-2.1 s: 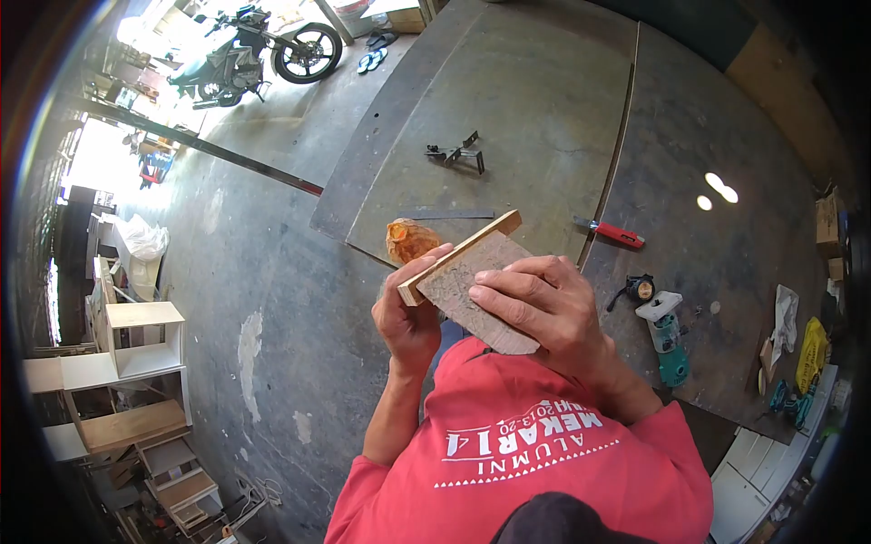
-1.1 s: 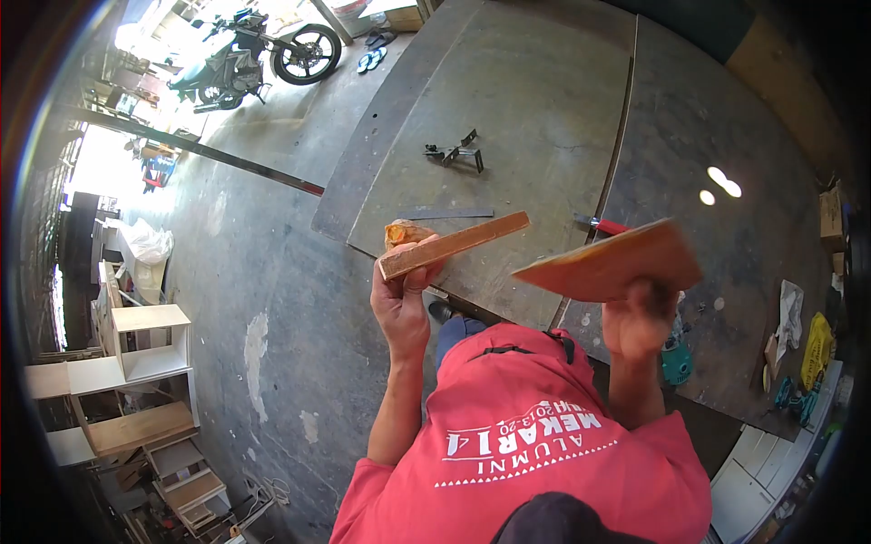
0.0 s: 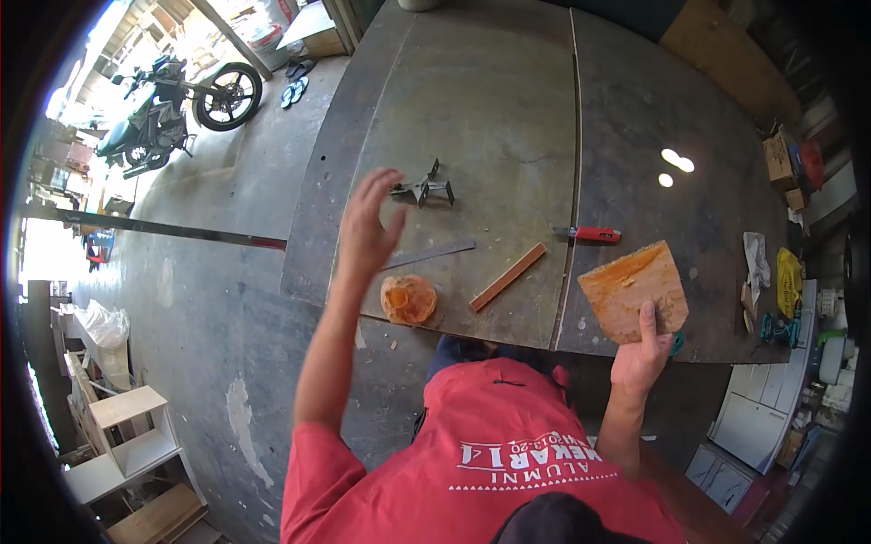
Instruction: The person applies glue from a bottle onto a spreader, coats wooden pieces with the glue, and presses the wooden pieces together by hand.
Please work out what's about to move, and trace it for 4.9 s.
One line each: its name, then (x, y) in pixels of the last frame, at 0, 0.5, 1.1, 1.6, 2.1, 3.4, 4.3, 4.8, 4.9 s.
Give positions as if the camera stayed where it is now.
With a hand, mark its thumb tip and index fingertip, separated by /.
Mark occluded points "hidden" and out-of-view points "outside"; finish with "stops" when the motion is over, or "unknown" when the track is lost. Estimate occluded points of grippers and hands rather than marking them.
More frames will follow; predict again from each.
flat glue-stained spreader: (634, 291) (605, 306) (610, 370) (571, 441) (475, 505) outside (396, 540) (390, 539) (398, 537)
slotted metal guide bracket: (423, 188) (424, 163) (461, 366) (481, 447) (427, 473) (349, 503) (379, 506) (386, 469) (380, 478)
left hand: (405, 214)/(400, 175) (406, 180)/(406, 175) (446, 351)/(466, 365) (466, 436)/(482, 439) (422, 465)/(427, 466) (333, 493)/(354, 503) (387, 506)/(378, 506) (391, 474)/(378, 457) (381, 480)/(380, 472)
right hand: (648, 306)/(658, 284) (629, 314)/(626, 284) (609, 392)/(604, 391) (581, 450)/(569, 458) (492, 509)/(470, 518) outside outside stops

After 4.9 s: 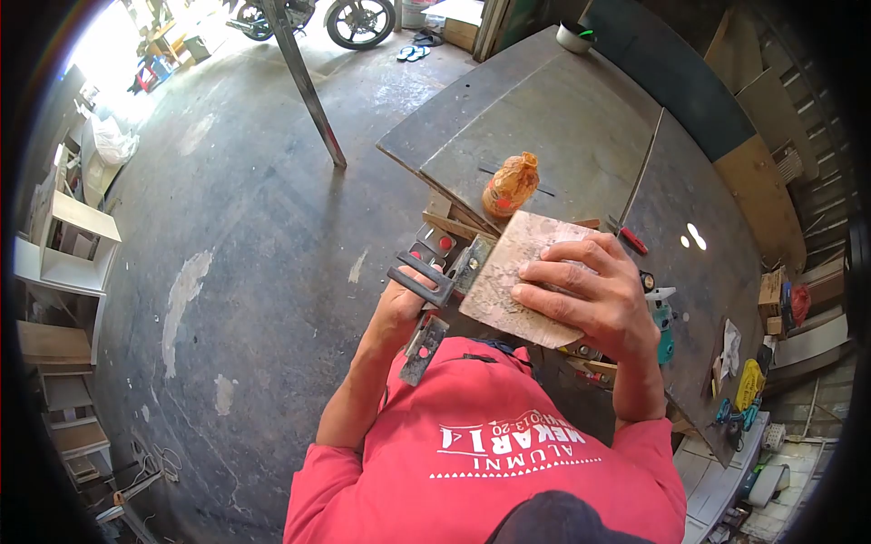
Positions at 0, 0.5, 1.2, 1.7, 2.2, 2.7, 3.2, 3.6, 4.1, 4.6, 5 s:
flat glue-stained spreader: (531, 279) (495, 314) (467, 336) (476, 333) (480, 342) (483, 338) (499, 319) (480, 332) (484, 341) (489, 339) (544, 294)
slotted metal guide bracket: (438, 295) (427, 245) (432, 238) (442, 245) (449, 251) (443, 254) (410, 252) (427, 249) (434, 262) (427, 266) (370, 270)
left hand: (439, 297)/(440, 289) (414, 232)/(441, 253) (413, 226)/(443, 247) (422, 232)/(442, 250) (426, 242)/(447, 257) (425, 239)/(440, 264) (391, 229)/(414, 249) (407, 230)/(431, 251) (415, 240)/(425, 274) (414, 248)/(420, 279) (360, 235)/(373, 284)
right hand: (544, 309)/(525, 292) (508, 346)/(491, 330) (484, 370)/(460, 363) (491, 363)/(469, 354) (495, 372)/(472, 367) (497, 369)/(476, 361) (513, 347)/(490, 336) (499, 365)/(475, 355) (503, 371)/(478, 365) (502, 375)/(478, 365) (549, 326)/(538, 306)

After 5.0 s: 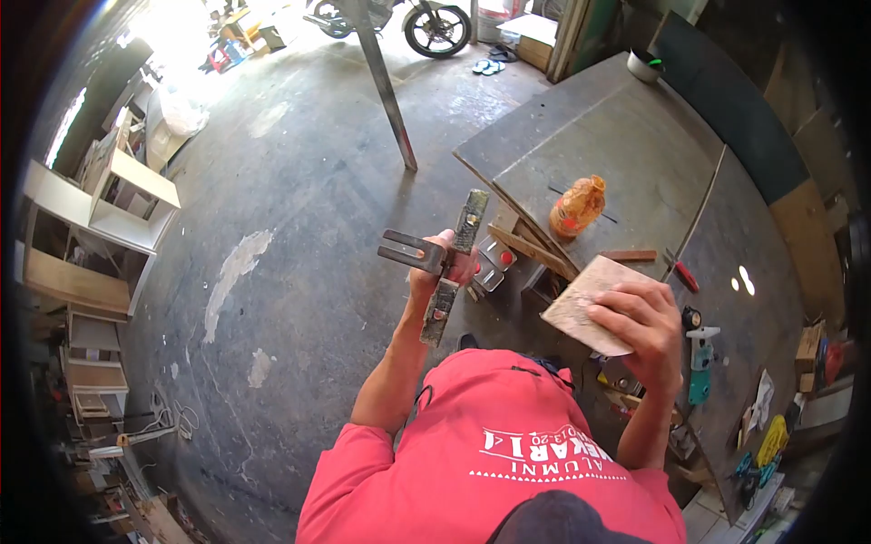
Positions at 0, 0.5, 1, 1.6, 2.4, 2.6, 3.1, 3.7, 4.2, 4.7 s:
flat glue-stained spreader: (602, 306) (625, 282) (609, 277) (640, 269) (626, 273) (613, 287) (588, 313) (593, 318) (585, 322) (558, 322)
slotted metal guide bracket: (445, 262) (481, 267) (492, 302) (489, 313) (464, 303) (467, 294) (486, 304) (471, 309) (471, 250) (474, 253)
left hand: (442, 228)/(445, 276) (477, 241)/(472, 280) (496, 281)/(504, 310) (503, 280)/(490, 314) (489, 274)/(455, 317) (478, 272)/(460, 313) (494, 269)/(471, 310) (478, 272)/(467, 308) (448, 232)/(463, 254) (452, 240)/(477, 258)
right hand: (601, 338)/(595, 316) (625, 308)/(623, 281) (601, 309)/(598, 284) (630, 296)/(632, 271) (614, 308)/(614, 280) (606, 325)/(604, 296) (592, 350)/(578, 338) (598, 346)/(584, 329) (586, 352)/(582, 326) (559, 353)/(545, 326)

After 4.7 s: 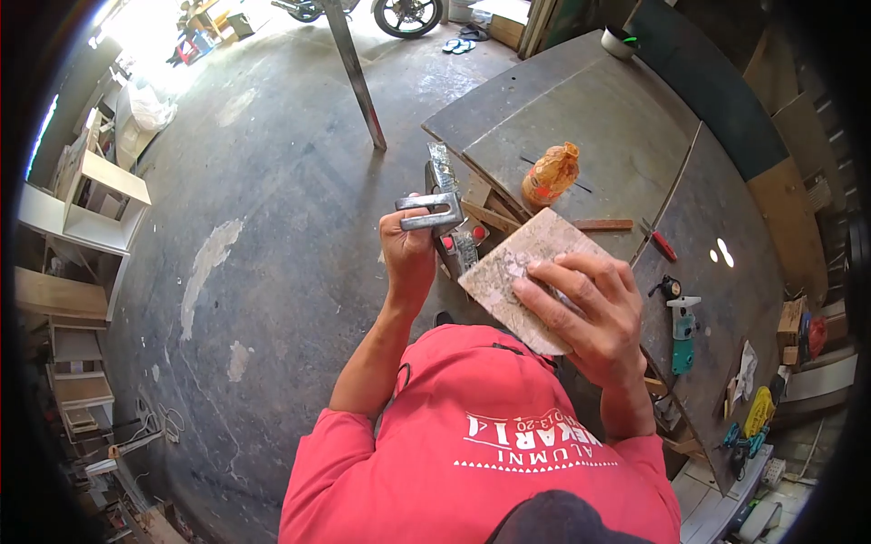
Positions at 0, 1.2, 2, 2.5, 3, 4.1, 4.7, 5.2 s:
flat glue-stained spreader: (538, 280) (524, 258) (638, 271) (721, 293) (727, 278) (663, 242) (638, 236) (646, 230)
slotted metal guide bracket: (444, 215) (457, 210) (536, 185) (678, 225) (653, 188) (696, 174) stops
left hand: (420, 201)/(447, 221) (440, 199)/(467, 221) (483, 187)/(500, 215) (630, 237)/(624, 232) (620, 196)/(611, 192) (601, 236)/(598, 224) (618, 230)/(613, 214) (613, 228)/(612, 214)
right hand: (540, 315)/(524, 284) (530, 296)/(510, 269) (649, 289)/(643, 263) (724, 303)/(727, 292) (729, 288)/(733, 276) (667, 258)/(667, 238) (642, 255)/(642, 232) (652, 247)/(651, 224)

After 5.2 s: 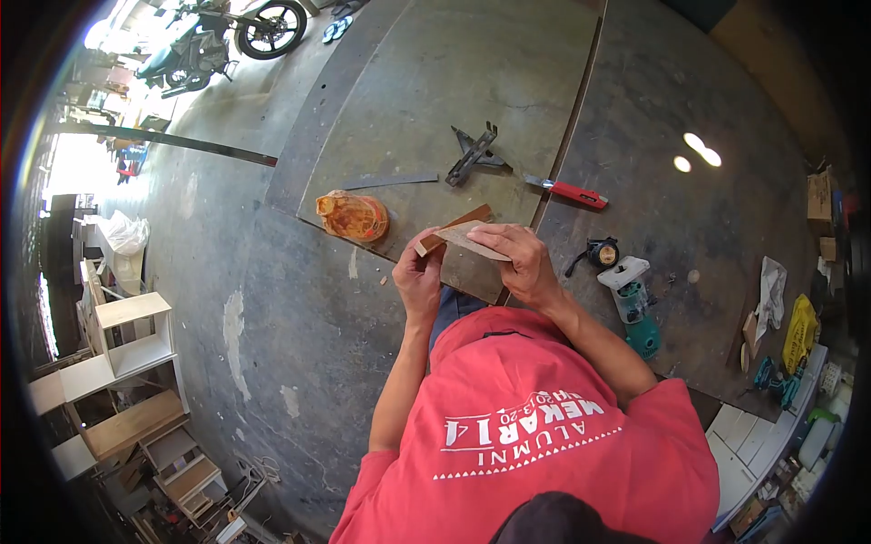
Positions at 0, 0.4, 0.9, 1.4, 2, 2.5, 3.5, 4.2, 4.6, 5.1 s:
narrow wooden strip: (453, 227) (443, 224) (442, 211) (391, 222) (378, 264) (343, 267) (341, 284) (345, 300) (340, 288) (334, 273)
flat glue-stained spreader: (475, 241) (457, 273) (451, 267) (480, 283) (452, 261) (446, 268) (488, 229) (457, 268) (447, 290) (450, 301)
left hand: (441, 245)/(434, 229) (430, 248)/(424, 226) (428, 253)/(411, 230) (357, 257)/(343, 237) (352, 308)/(319, 288) (312, 326)/(284, 304) (303, 354)/(270, 327) (309, 359)/(274, 346) (308, 345)/(274, 332) (296, 334)/(275, 309)
right hand: (500, 255)/(474, 233) (480, 289)/(455, 271) (460, 297)/(441, 270) (492, 316)/(470, 291) (464, 296)/(444, 271) (465, 290)/(445, 262) (487, 270)/(470, 239) (444, 325)/(441, 268) (455, 323)/(433, 301) (464, 328)/(441, 314)

